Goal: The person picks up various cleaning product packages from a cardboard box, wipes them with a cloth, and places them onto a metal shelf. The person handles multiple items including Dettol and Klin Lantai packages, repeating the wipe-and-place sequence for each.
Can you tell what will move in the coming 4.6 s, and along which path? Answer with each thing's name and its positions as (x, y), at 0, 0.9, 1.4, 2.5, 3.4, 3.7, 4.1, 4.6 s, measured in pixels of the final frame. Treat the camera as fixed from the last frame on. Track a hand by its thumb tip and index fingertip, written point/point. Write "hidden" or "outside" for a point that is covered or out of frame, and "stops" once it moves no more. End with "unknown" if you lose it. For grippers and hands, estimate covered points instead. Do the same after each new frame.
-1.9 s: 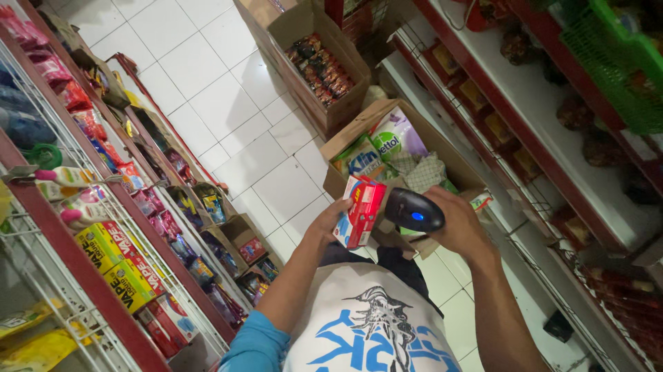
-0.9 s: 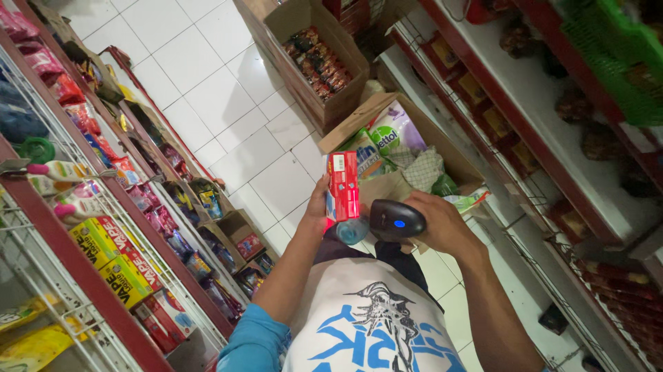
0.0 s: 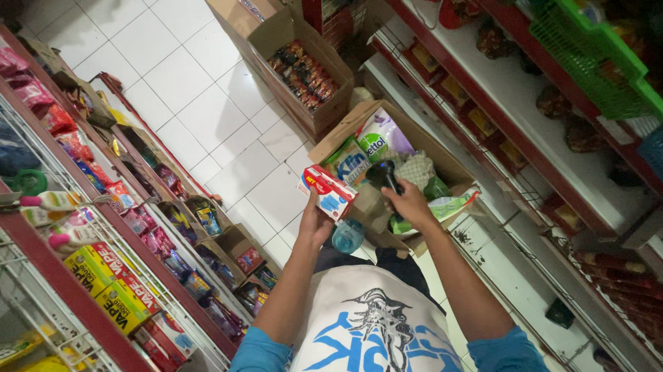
black barcode scanner: (383, 176) (357, 153) (357, 153) (357, 153) hidden hidden hidden hidden
small red and white carton: (325, 195) (345, 189) (335, 197) (333, 241) (208, 350) (173, 365) (165, 360) (152, 364)
small red and white carton: (337, 185) (349, 172) (353, 178) (348, 235) (237, 320) (217, 328) (211, 326) (239, 306)
left hand: (311, 188)/(329, 184) (338, 191)/(328, 172) (318, 189)/(328, 185) (349, 245)/(322, 212) (240, 349)/(235, 354) (216, 362)/outside (213, 352)/(194, 363) (215, 346)/(179, 367)
right hand: (383, 190)/(385, 188) (370, 199)/(375, 171) (376, 192)/(375, 187) (339, 210)/(331, 197) (199, 326)/(193, 317) (178, 333)/(162, 324) (175, 335)/(157, 319) (197, 305)/(183, 309)

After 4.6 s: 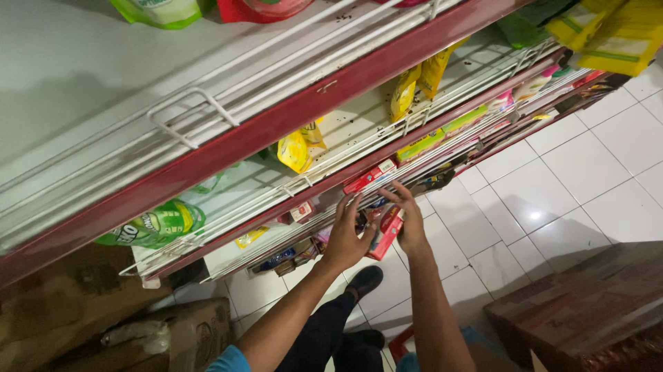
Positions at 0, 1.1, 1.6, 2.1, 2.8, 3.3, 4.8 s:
small red and white carton: (385, 234) (382, 212) (377, 185) (373, 185) (368, 180) (368, 180) hidden
left hand: (373, 227)/(359, 194) (377, 231)/(370, 206) (366, 218)/(343, 192) (368, 221)/(349, 189) (374, 227)/(351, 192) (380, 233)/(362, 194) outside
right hand: (401, 202)/(393, 184) (410, 181)/(409, 182) (399, 175)/(404, 171) (396, 170)/(402, 169) (392, 174)/(403, 179) (398, 188)/(385, 188) outside

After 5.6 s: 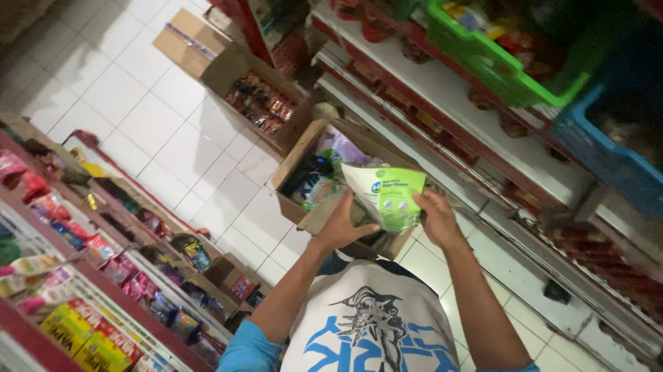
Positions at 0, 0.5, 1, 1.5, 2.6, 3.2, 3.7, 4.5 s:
green Dettol pouch: (385, 195) (320, 205) (305, 218) (325, 233) (326, 209) (313, 233) (289, 216) (276, 238)
checked wiping cloth: (369, 173) (372, 174) (355, 191) (317, 174) (346, 205) (309, 198) (344, 219) (368, 217)
left hand: (376, 228)/(356, 183) (323, 229)/(312, 206) (312, 236)/(298, 212) (328, 238)/(311, 208) (320, 219)/(303, 200) (298, 220)/(321, 209) (271, 205)/(300, 197) (235, 273)/(257, 238)
right hand: (415, 191)/(404, 191) (366, 186)/(365, 186) (371, 191)/(375, 192) (322, 211)/(320, 178) (340, 220)/(344, 204) (329, 233)/(316, 203) (367, 229)/(358, 210) (321, 251)/(313, 224)

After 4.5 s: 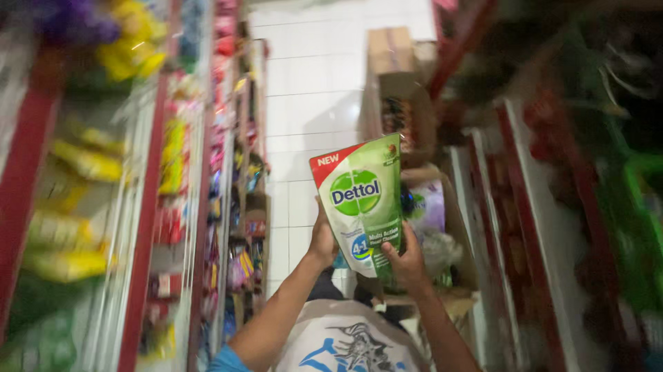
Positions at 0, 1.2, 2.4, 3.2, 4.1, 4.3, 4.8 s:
green Dettol pouch: (363, 206) outside outside outside outside outside hidden
left hand: (320, 200)/(350, 194) outside outside outside outside outside (302, 238)/(306, 221)
right hand: (383, 244)/(393, 222) outside outside outside outside (20, 264)/(19, 262) (335, 219)/(330, 224)

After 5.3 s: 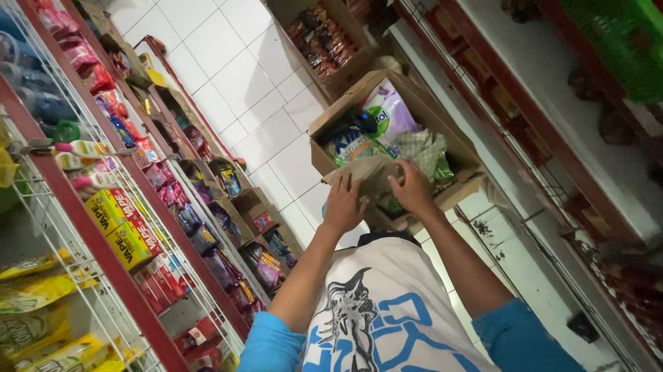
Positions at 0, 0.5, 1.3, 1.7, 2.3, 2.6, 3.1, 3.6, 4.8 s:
purple Dettol pouch: (388, 112) (388, 112) (388, 112) (388, 112) (406, 121) (426, 132) (423, 162) (387, 173) (347, 138)
checked wiping cloth: (420, 152) (420, 152) (420, 152) (420, 152) (420, 152) (428, 151) (439, 151) (447, 150) (381, 122)
left hand: (367, 200)/(364, 176) (358, 201)/(356, 184) (349, 185)/(339, 157) (372, 203)/(371, 176) (384, 206)/(386, 179) (384, 206)/(386, 177) (379, 159)/(403, 161) (379, 173)/(373, 159) (338, 147)/(365, 145)
right hand: (390, 179)/(395, 165) (377, 188)/(375, 178) (378, 172)/(383, 157) (402, 168)/(408, 155) (410, 157)/(431, 143) (432, 154)/(444, 147) (443, 179)/(448, 152) (425, 175)/(433, 164) (356, 176)/(353, 146)

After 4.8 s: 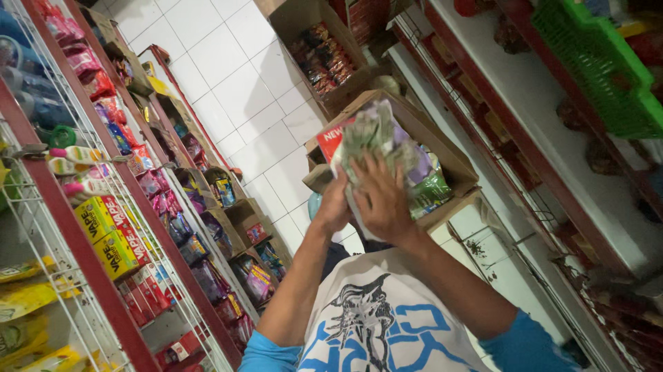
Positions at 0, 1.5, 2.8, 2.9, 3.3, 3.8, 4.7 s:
purple Dettol pouch: (347, 155) (367, 165) (322, 168) (331, 170) (348, 161) (335, 165) (327, 170)
checked wiping cloth: (379, 142) (402, 184) (368, 167) (389, 172) (416, 184) (399, 187) (399, 202)
left hand: (337, 166)/(363, 165) (331, 156)/(328, 148) (299, 178)/(332, 163) (295, 180)/(328, 163) (311, 177)/(339, 161) (352, 194)/(337, 173) (344, 195)/(330, 177)
right hand: (354, 194)/(352, 164) (387, 176)/(391, 165) (365, 205)/(366, 181) (387, 195)/(392, 173) (409, 171)/(406, 160) (399, 178)/(406, 173) (372, 152)/(390, 135)

